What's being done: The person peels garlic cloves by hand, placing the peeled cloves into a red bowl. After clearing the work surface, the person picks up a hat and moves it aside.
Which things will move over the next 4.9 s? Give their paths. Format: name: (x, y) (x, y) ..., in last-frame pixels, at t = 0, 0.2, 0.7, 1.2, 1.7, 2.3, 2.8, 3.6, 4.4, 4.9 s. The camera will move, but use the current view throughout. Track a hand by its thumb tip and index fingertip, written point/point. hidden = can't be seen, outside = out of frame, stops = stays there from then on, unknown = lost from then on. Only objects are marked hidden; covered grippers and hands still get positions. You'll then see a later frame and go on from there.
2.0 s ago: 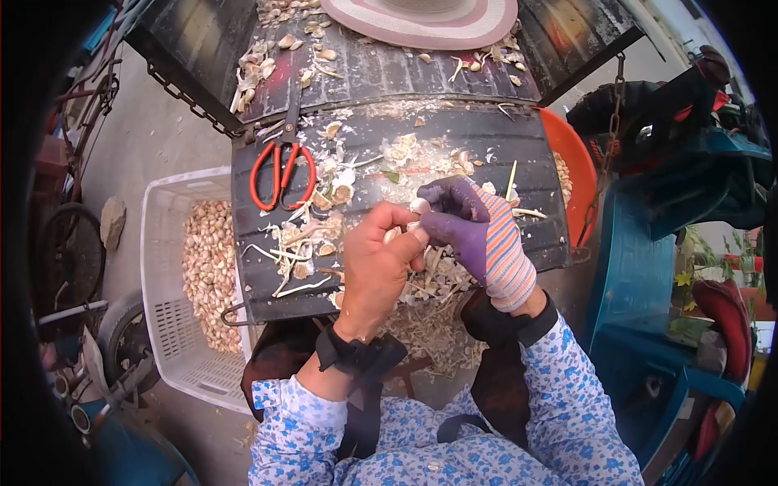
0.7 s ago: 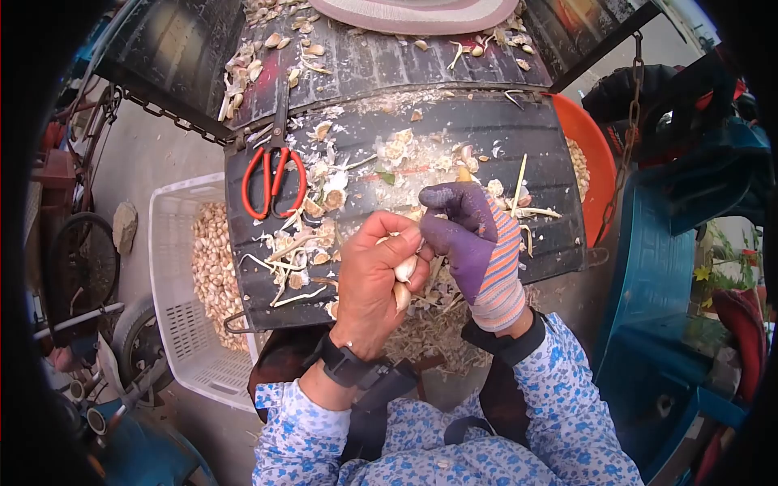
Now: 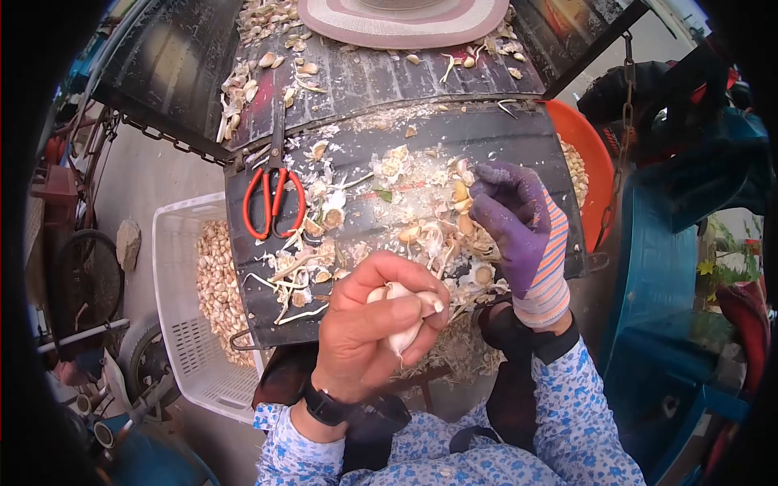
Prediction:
left hand: (410, 304)/(420, 286) outside (308, 459)/(310, 443) (166, 304)/(160, 285) (438, 239)/(434, 225) (390, 207)/(392, 200) (393, 253)/(395, 233) (412, 274)/(417, 255) (279, 444)/(278, 426) outside
right hand: (479, 202)/(483, 174) (504, 168)/(503, 157) (466, 181)/(467, 159) (491, 175)/(494, 154) (474, 188)/(475, 168) (498, 190)/(499, 173) (465, 200)/(469, 184) (539, 274)/(530, 258) outside (485, 408)/(482, 378)

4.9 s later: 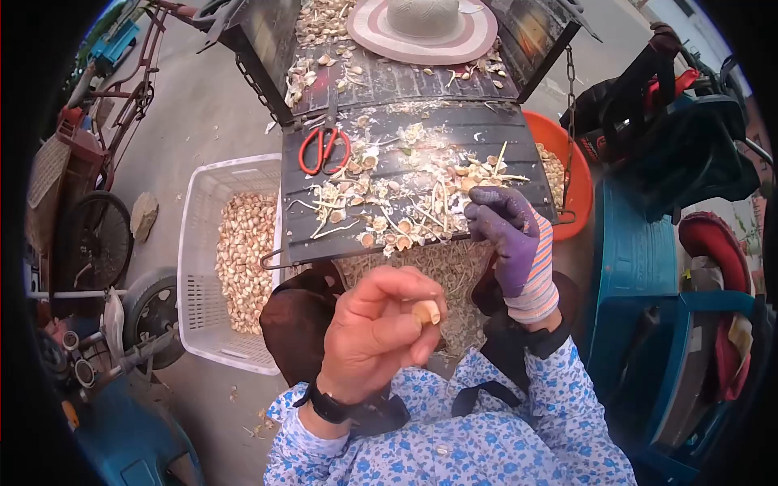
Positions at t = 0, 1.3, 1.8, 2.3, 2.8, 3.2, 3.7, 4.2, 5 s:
handful of garlic cloves: hidden hidden hidden (398, 175) (419, 156) (420, 161) (421, 167) (386, 176) (385, 185)
left hand: (414, 315)/(426, 290) (384, 183)/(383, 177) (394, 189)/(398, 180) (394, 168)/(394, 165) (417, 156)/(422, 153) (456, 207)/(491, 229) (409, 156)/(427, 160) (379, 162)/(387, 166) (372, 161)/(391, 170)
right hand: (479, 214)/(475, 198) (466, 142)/(468, 141) (470, 163)/(479, 151) (434, 167)/(433, 157) (452, 136)/(451, 139) (469, 137)/(467, 142) (468, 135)/(462, 131) (444, 169)/(446, 159) (419, 175)/(417, 165)

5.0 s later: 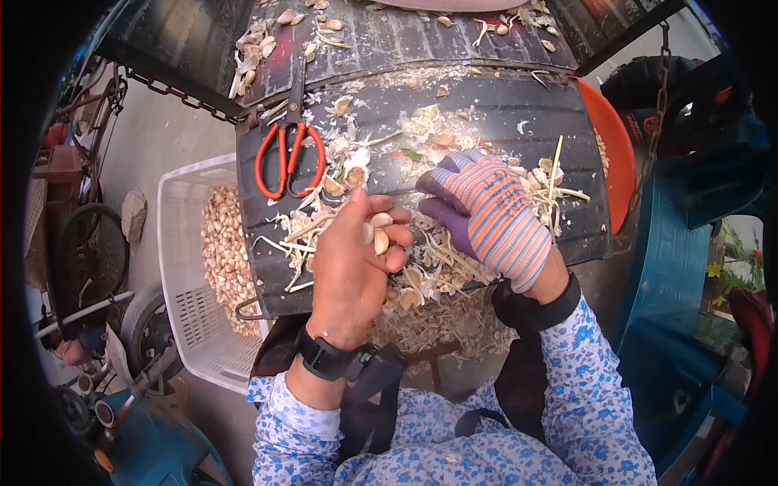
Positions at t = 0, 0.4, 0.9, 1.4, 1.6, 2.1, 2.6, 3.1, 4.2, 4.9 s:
handful of garlic cloves: (378, 233) (367, 242) (402, 224) (459, 263) (456, 260) (446, 238) (397, 245) (380, 241) (367, 234) (416, 248)
left hand: (354, 193)/(387, 203) (353, 203)/(373, 205) (428, 225)/(430, 203) (478, 232)/(488, 225) (471, 226)/(481, 220) (431, 193)/(464, 208) (383, 194)/(409, 208) (366, 194)/(387, 204) (356, 190)/(375, 196) (413, 206)/(428, 217)
right hand: (433, 212)/(431, 194) (434, 209)/(433, 183) (445, 214)/(445, 202) (540, 429)/(509, 414) (542, 408)/(510, 392) (546, 353)/(522, 327) (499, 197)/(504, 183) (457, 222)/(449, 206) (440, 231)/(435, 214) (507, 251)/(508, 229)

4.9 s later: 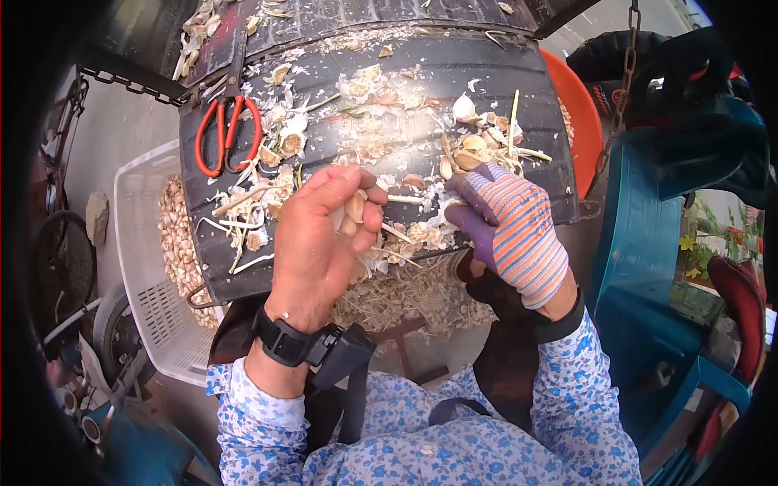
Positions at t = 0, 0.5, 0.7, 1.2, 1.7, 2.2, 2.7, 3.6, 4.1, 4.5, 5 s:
handful of garlic cloves: (353, 213) (346, 208) (359, 207) (370, 207) (382, 203) (401, 186) (378, 186) hidden hidden (111, 292) hidden
handful of garlic cloves: hidden hidden hidden hidden hidden hidden hidden hidden (456, 101) (420, 157) (387, 357)
left hand: (346, 166)/(364, 178) (327, 153)/(362, 169) (339, 154)/(373, 171) (369, 164)/(380, 161) (390, 178)/(393, 164) (426, 187)/(418, 171) (413, 181)/(411, 176) outside unknown
right hand: (458, 213)/(458, 189) (393, 177)/(390, 155) (456, 150)/(460, 135) (446, 159)/(446, 141) (404, 167)/(406, 162) (432, 149)/(435, 161) (420, 156)/(421, 145) (462, 131)/(475, 112) (456, 116)/(465, 101) (424, 174)/(426, 154) (395, 380)/(383, 333)

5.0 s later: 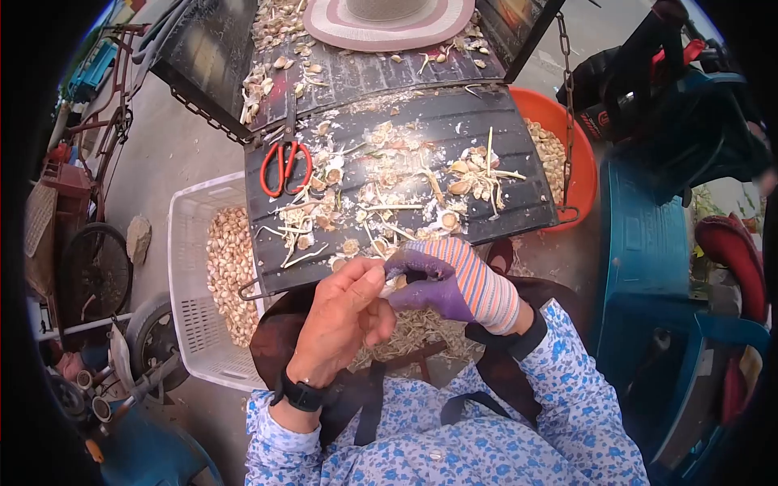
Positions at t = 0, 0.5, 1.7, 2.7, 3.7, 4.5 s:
handful of garlic cloves: (391, 283) (444, 276) (423, 199) (430, 193) (408, 197) (388, 209)
left hand: (378, 270)/(394, 275) (438, 264)/(439, 260) (427, 182)/(431, 181) (437, 190)/(435, 188) (405, 176)/(409, 174) (392, 184)/(395, 181)
right hand: (396, 302)/(390, 270) (463, 276)/(471, 259) (441, 194)/(442, 178) (440, 178)/(441, 169) (484, 163)/(486, 153) (456, 181)/(453, 163)

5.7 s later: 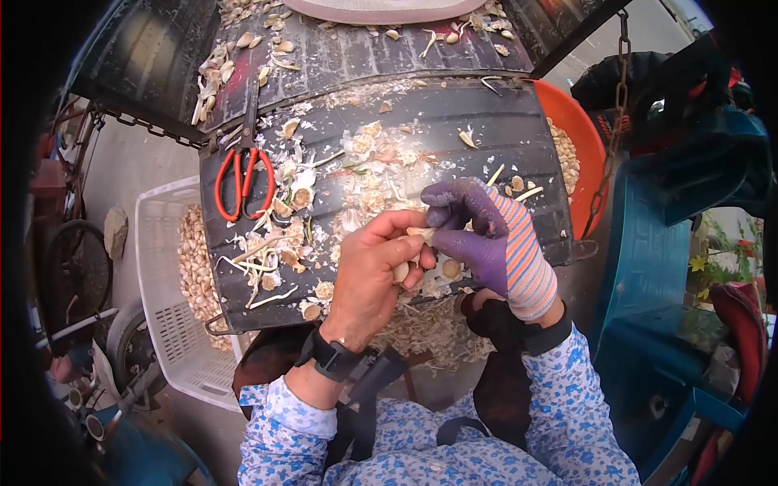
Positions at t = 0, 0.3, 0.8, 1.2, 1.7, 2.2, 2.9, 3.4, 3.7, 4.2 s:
handful of garlic cloves: (405, 258) (401, 253) (374, 255) (362, 265) (153, 310) hidden hidden hidden hidden hidden
pile of garlic skins and stems: (359, 207) (359, 207) (359, 207) (359, 207) (324, 264) (289, 226) (281, 324) hidden hidden hidden
left hand: (417, 238)/(424, 219) (412, 239)/(416, 218) (357, 213)/(386, 222) (354, 219)/(377, 233) (134, 286)/(151, 286) (227, 226)/(206, 192) (283, 280)/(274, 238) (342, 352)/(336, 310) (246, 369)/(215, 312) (235, 242)/(203, 222)
right hand: (449, 230)/(436, 195) (453, 212)/(446, 190) (413, 238)/(422, 215) (517, 186)/(522, 165) (391, 279)/(396, 237) (383, 135)/(407, 109) (294, 289)/(286, 259) (358, 353)/(350, 328) (441, 315)/(464, 266) (524, 164)/(537, 130)

